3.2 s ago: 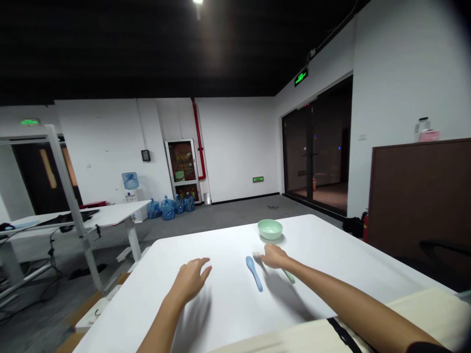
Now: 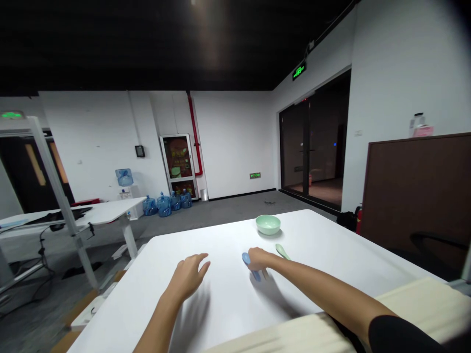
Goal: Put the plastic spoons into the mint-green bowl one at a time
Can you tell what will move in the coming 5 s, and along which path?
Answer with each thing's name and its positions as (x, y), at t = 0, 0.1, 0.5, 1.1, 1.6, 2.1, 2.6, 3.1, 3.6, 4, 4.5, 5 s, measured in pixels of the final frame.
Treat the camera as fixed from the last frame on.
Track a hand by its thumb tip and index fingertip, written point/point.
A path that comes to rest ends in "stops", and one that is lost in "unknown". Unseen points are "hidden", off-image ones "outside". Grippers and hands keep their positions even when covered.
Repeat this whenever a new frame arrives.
blue plastic spoon: (251, 266) (252, 258) (297, 243) (312, 251) (312, 252) (308, 248) (304, 244) (313, 252) (310, 250) (312, 252) hidden hidden
right hand: (255, 272)/(255, 268) (254, 263)/(258, 262) (299, 245)/(300, 244) (316, 255)/(315, 252) (308, 245)/(313, 246) (286, 246)/(288, 233) (301, 244)/(303, 244) (318, 252)/(318, 249) (310, 253)/(310, 251) (314, 253)/(313, 250) (290, 243)/(290, 230) (285, 250)/(286, 233)

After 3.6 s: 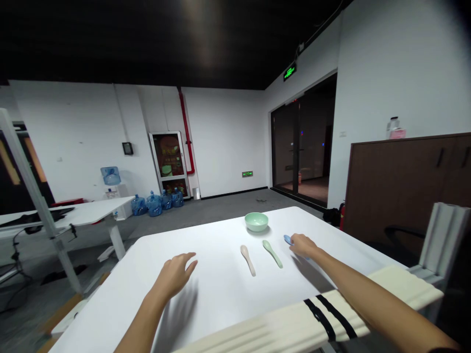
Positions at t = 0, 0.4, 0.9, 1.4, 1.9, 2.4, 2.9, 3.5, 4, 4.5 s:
beige plastic spoon: (248, 259) (248, 259) (248, 259) (248, 259) (248, 259) (244, 258) (244, 230) (257, 223) stops
right hand: (294, 248)/(293, 246) (297, 248)/(296, 245) (274, 240)/(276, 226) (270, 245)/(271, 230) (263, 239)/(264, 233) (246, 265)/(250, 261) (250, 237)/(254, 238) (257, 222)/(262, 220) (258, 219)/(263, 220) (268, 236)/(271, 226)

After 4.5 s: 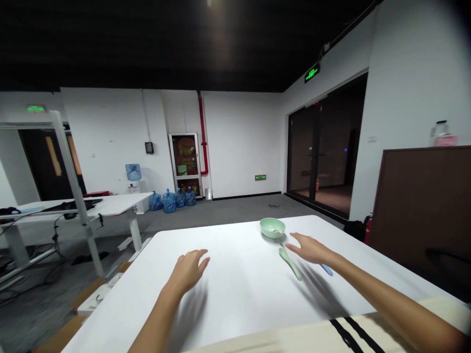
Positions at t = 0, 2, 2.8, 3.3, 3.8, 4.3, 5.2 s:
beige plastic spoon: (276, 232) (274, 228) (282, 255) (285, 265) stops
mint-green plastic spoon: (291, 263) (291, 263) (291, 263) (291, 263) (291, 261) (287, 253) (253, 267)
right hand: (287, 244)/(290, 234) (274, 228)/(277, 227) (286, 264)/(290, 267) (289, 275)/(289, 271) (287, 259)/(290, 259) (289, 260)/(291, 261) (258, 277)/(259, 277)

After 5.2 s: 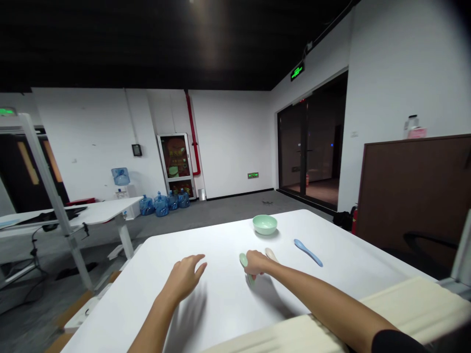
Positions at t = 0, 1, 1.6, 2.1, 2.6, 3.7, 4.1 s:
beige plastic spoon: (273, 258) (273, 258) (273, 258) (273, 258) (273, 258) (267, 235) (268, 222)
right hand: (252, 275)/(254, 275) (280, 233)/(283, 230) (288, 246)/(290, 236) (289, 248)/(290, 238) (288, 250)/(290, 240) (271, 242)/(278, 246) (267, 223)/(272, 221)

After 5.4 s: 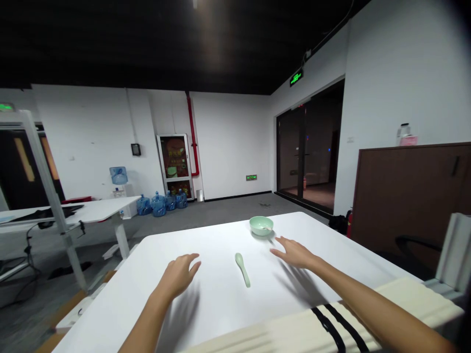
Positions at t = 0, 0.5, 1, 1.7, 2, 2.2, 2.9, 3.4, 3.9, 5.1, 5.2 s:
blue plastic spoon: (298, 251) (298, 251) (298, 251) (298, 251) (298, 251) (298, 251) (298, 251) (298, 251) (298, 251) (288, 249) (283, 251)
beige plastic spoon: (266, 230) (266, 230) (266, 230) (266, 230) (264, 226) (264, 226) (282, 227) (304, 244) (308, 250) (302, 251) (302, 251)
right hand: (272, 250)/(276, 239) (275, 249)/(278, 238) (276, 245)/(278, 239) (266, 223)/(269, 224) (264, 228)/(267, 227) (265, 230)/(267, 229) (285, 231)/(291, 236) (309, 248)/(313, 250) (314, 256)/(316, 253) (289, 253)/(296, 256) (285, 256)/(292, 258)

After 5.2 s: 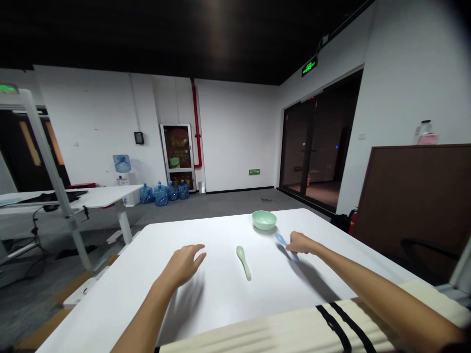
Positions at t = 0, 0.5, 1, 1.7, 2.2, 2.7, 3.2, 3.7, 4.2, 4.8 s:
blue plastic spoon: (287, 246) (285, 255) stops
beige plastic spoon: (318, 249) (318, 249) (318, 249) hidden hidden hidden (317, 248) (306, 234) (268, 217) (267, 221)
right hand: (289, 251)/(296, 254) (287, 260)/(294, 262) (286, 258)/(295, 261) (285, 241)/(287, 227) (285, 242)/(285, 229) (290, 235)/(291, 230) (312, 249)/(318, 247) (310, 240)/(313, 240) (271, 219)/(274, 219) (266, 220)/(271, 223)

